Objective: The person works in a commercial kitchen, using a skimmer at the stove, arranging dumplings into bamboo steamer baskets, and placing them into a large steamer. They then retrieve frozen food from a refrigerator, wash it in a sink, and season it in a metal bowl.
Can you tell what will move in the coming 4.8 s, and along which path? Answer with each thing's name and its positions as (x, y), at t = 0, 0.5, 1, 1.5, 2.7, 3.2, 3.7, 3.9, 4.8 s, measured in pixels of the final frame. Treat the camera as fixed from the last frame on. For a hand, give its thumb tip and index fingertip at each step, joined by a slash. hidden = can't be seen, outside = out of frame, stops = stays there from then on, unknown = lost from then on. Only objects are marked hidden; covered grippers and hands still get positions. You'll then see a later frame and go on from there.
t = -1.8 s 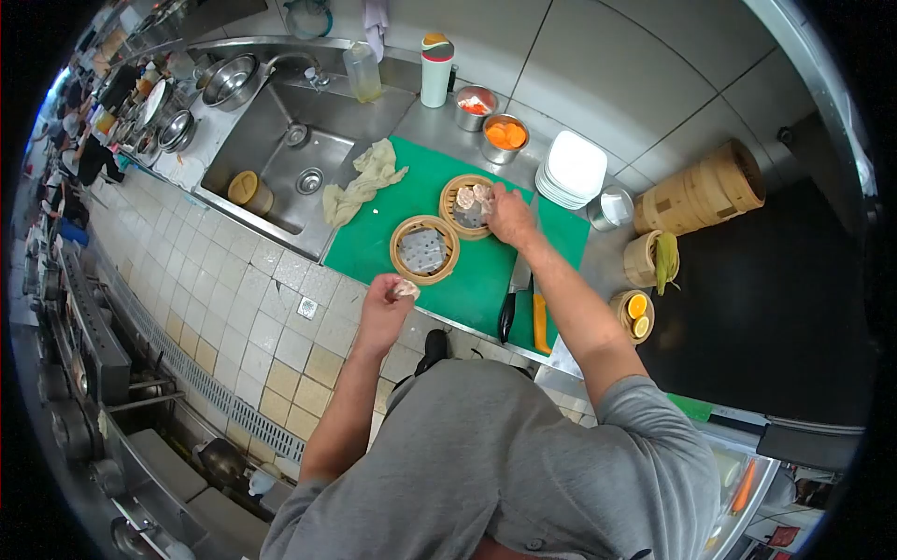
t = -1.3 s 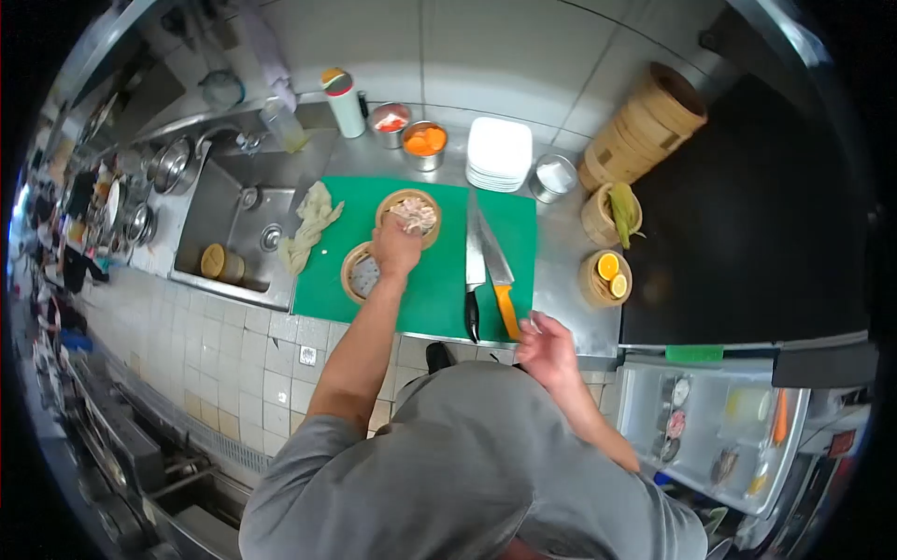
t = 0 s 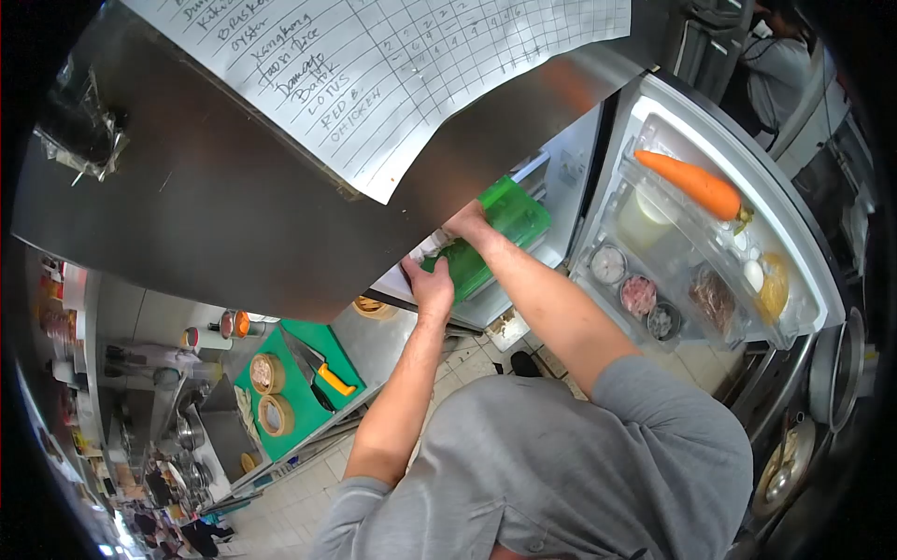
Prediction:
clump of raw dumplings: hidden (440, 242) (491, 219) (466, 308) (288, 447) (281, 467) (283, 477) (287, 479) (283, 470)
left hand: (440, 255)/(402, 243) (444, 259)/(404, 244) (452, 269)/(424, 256) (441, 288)/(465, 283) (252, 451)/(260, 447) (251, 467)/(258, 464) (254, 477)/(261, 474) (258, 481)/(264, 476) (250, 471)/(258, 465)
right hand: (434, 202)/(444, 197) (428, 222)/(432, 210) (488, 210)/(489, 197) (472, 297)/(460, 276) (271, 442)/(267, 440) (258, 452)/(263, 453) (249, 427)/(252, 421) (257, 429)/(251, 420) (263, 447)/(258, 440)

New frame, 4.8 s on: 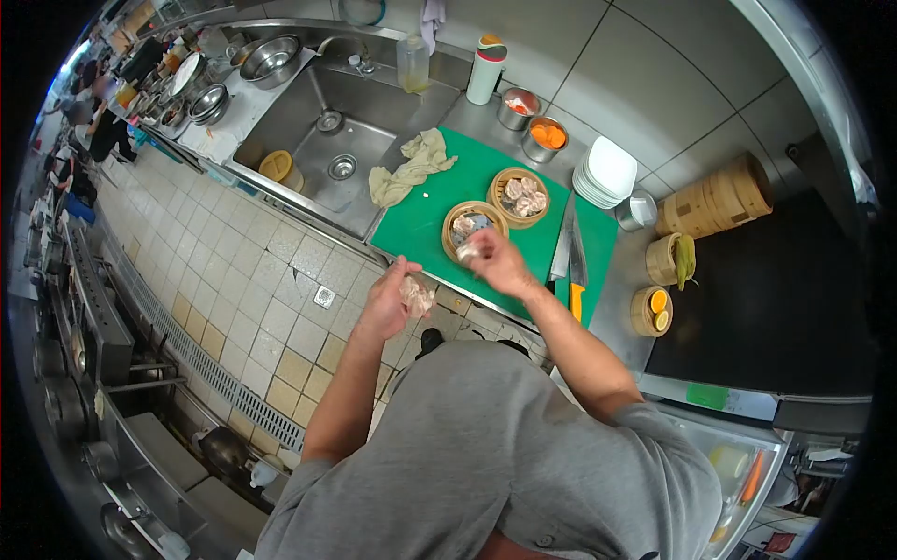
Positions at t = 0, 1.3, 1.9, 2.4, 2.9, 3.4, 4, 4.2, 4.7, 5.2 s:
bamboo steamer basket for dumplings: (519, 196) (519, 196) (519, 196) (519, 196) (519, 196) (519, 196) (519, 196) (519, 196) (508, 189) (386, 425)
bamboo steamer basket for dumplings: (474, 231) (474, 231) (474, 231) (474, 231) (474, 231) (474, 231) (474, 231) (474, 231) (464, 220) (374, 415)
clump of raw dumplings: (416, 295) (447, 259) (475, 232) (475, 232) (475, 232) (475, 232) (475, 232) (475, 232) (464, 222) (374, 419)
refrigerator door with shelves: (729, 476) (729, 476) (729, 476) (729, 476) (717, 490) (698, 441) (724, 399) (724, 399) hidden hidden
left hand: (401, 259)/(423, 269) (456, 263)/(448, 248) (485, 254)/(471, 242) (454, 293)/(441, 289) (494, 341)/(495, 317) (341, 422)/(336, 413) (360, 429)/(358, 428) (372, 436)/(366, 434) outside unknown
right hand: (466, 266)/(465, 250) (495, 245)/(501, 226) (596, 344)/(604, 337) (651, 555)/(639, 551) outside/(692, 557) (660, 472)/(653, 458) (578, 396)/(573, 403) (532, 271)/(533, 264) (478, 217)/(481, 210) unknown

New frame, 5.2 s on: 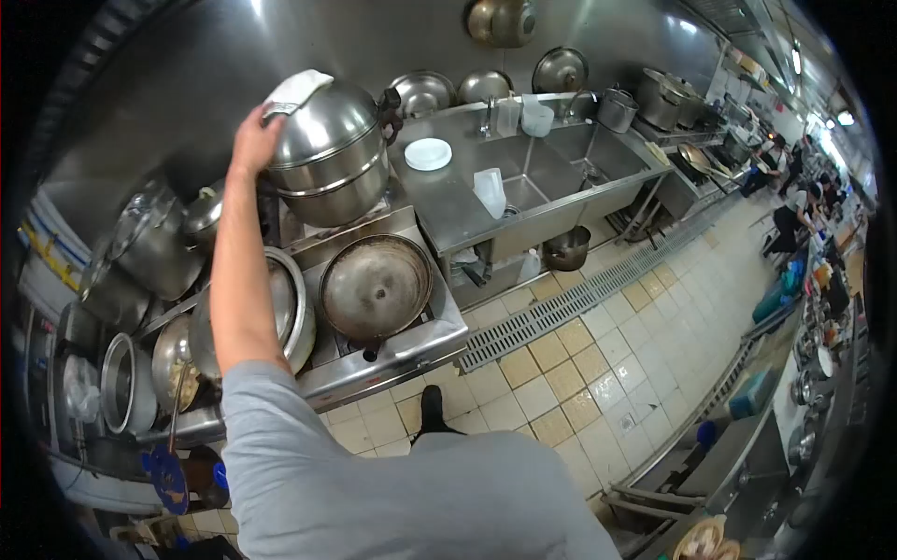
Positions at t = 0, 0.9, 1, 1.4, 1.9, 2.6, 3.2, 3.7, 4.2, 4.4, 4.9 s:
bamboo steamer basket for dumplings: (627, 494) (449, 179) (442, 180) (441, 183) stops
bamboo steamer basket for dumplings: (624, 480) (463, 217) (462, 210) stops
clump of raw dumplings: (624, 480) (462, 215) (460, 207) stops
domed steel steamer lid: (322, 123) (333, 113) (335, 112) (310, 95) (272, 96) (259, 110) (276, 95) (273, 93) (269, 104) (262, 106) (269, 97)
white cloth: (318, 94) (306, 89) (303, 93) (249, 92) (209, 100) (182, 127) (195, 112) (192, 113) (187, 117) (186, 121) (200, 102)
bamboo basket of chicken feet: hidden hidden hidden (345, 96) (345, 96) (332, 114) (324, 127) (334, 128) stops

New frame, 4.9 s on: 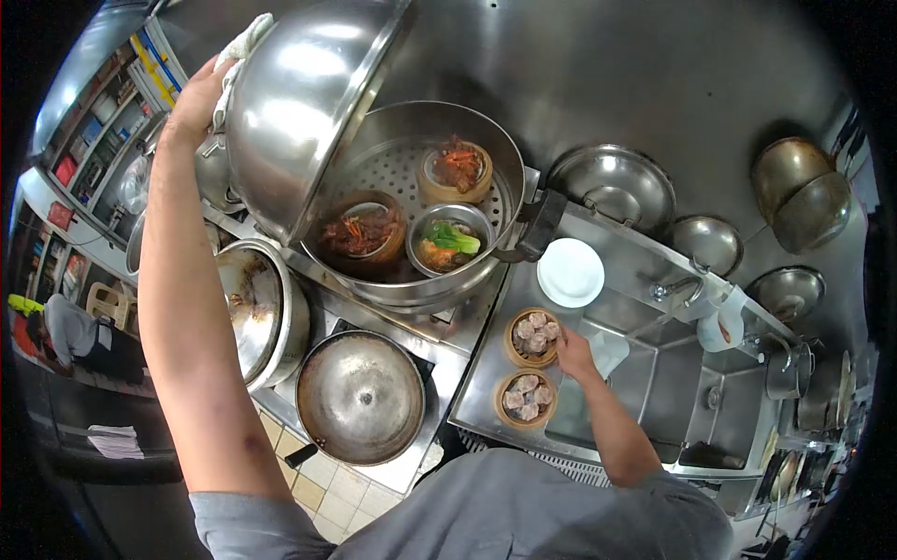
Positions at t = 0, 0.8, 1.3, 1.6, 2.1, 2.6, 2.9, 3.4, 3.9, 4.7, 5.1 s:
bamboo steamer basket for dumplings: (534, 337) (445, 96) (397, 146) (378, 168) (378, 168) (378, 168) (378, 168) hidden hidden hidden hidden
bamboo steamer basket for dumplings: (526, 399) (526, 399) (526, 399) (526, 399) (526, 397) (526, 397) (567, 374) (395, 161) hidden hidden hidden
clump of raw dumplings: (527, 398) (527, 398) (527, 398) (527, 398) (528, 396) (527, 396) (577, 370) hidden hidden hidden hidden
domed steel steamer lid: (308, 105) (329, 101) (346, 109) (334, 120) (304, 107) (268, 136) (313, 133) (337, 100) (388, 130) (392, 175) (392, 175)
white cloth: (241, 53) (226, 69) (234, 67) (232, 85) (236, 56) (237, 57) (238, 58) (239, 59) (315, 47) (364, 108) (364, 108)
left hand: (235, 52)/(242, 50) (216, 67)/(225, 61) (224, 58)/(233, 53) (230, 54)/(241, 50) (233, 50)/(238, 48) (254, 40)/(252, 53) (228, 70)/(242, 47) (230, 56)/(235, 54) (304, 47)/(301, 39) (651, 313)/(659, 316) (679, 326)/(677, 326)
right hand: (558, 334)/(556, 329) (483, 69)/(489, 82) (354, 125)/(357, 122) (525, 94)/(527, 100) (553, 388)/(552, 379) (544, 369)/(535, 361) (599, 343)/(575, 325) (404, 122)/(406, 124) (545, 92)/(543, 95) (663, 308)/(660, 299) (662, 307)/(659, 301)

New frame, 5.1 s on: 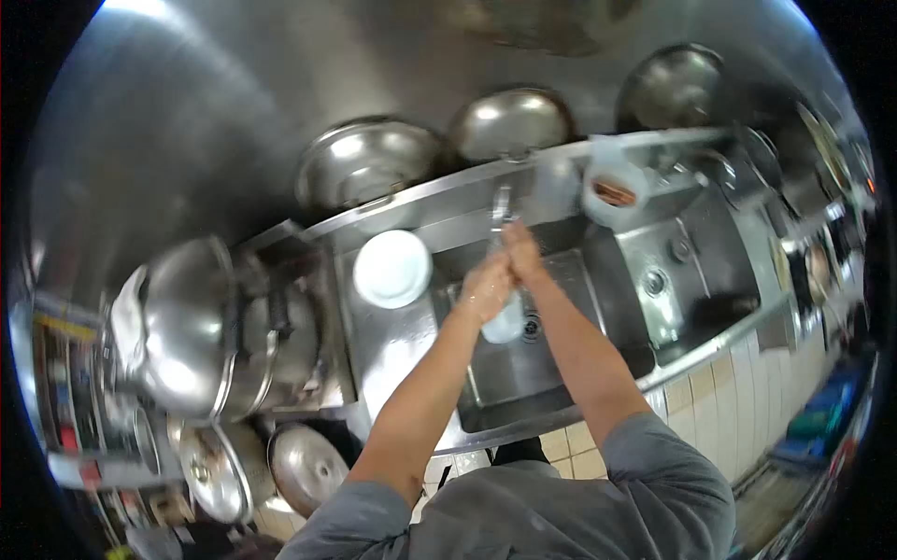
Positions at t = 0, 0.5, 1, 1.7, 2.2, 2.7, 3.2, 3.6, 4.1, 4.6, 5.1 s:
left hand: (510, 254)/(518, 249) (312, 545)/(320, 539) outside outside outside outside outside unknown
right hand: (506, 230)/(504, 224) (513, 209)/(496, 213) (310, 525)/(306, 518) outside unknown

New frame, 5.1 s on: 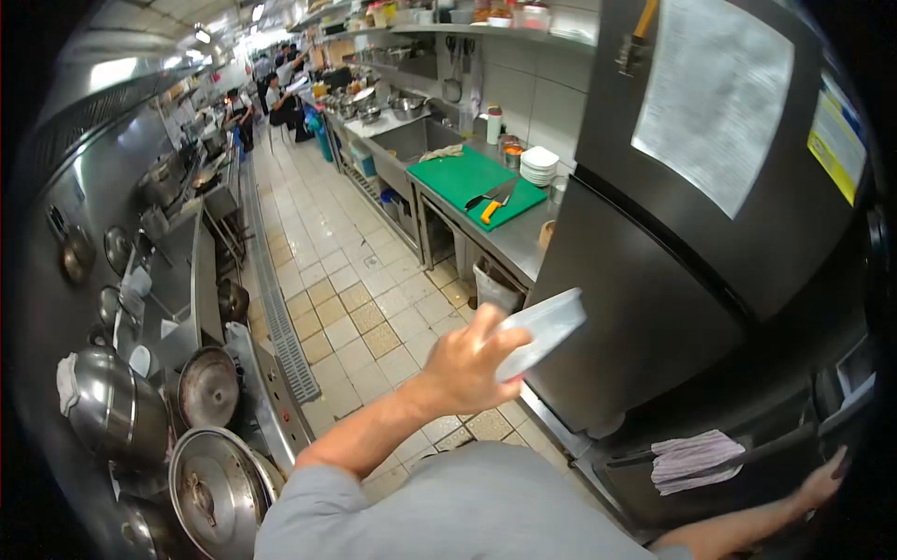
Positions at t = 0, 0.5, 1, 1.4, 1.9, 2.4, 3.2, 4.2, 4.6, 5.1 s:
clear plastic food container: (540, 333) (418, 298) (429, 183) (455, 170) (459, 172) (460, 171) (450, 168) (451, 173) (448, 162) (443, 156)
clear plastic container lid: (540, 328) (420, 299) (432, 187) (459, 174) (462, 177) (463, 178) (452, 177) (454, 182) (452, 173) (461, 163)
left hand: (518, 367)/(529, 325) (414, 315)/(427, 290) (360, 217)/(356, 200) (311, 299)/(309, 296) (395, 145)/(398, 143) (458, 150)/(458, 152) (432, 151)/(440, 149) unknown

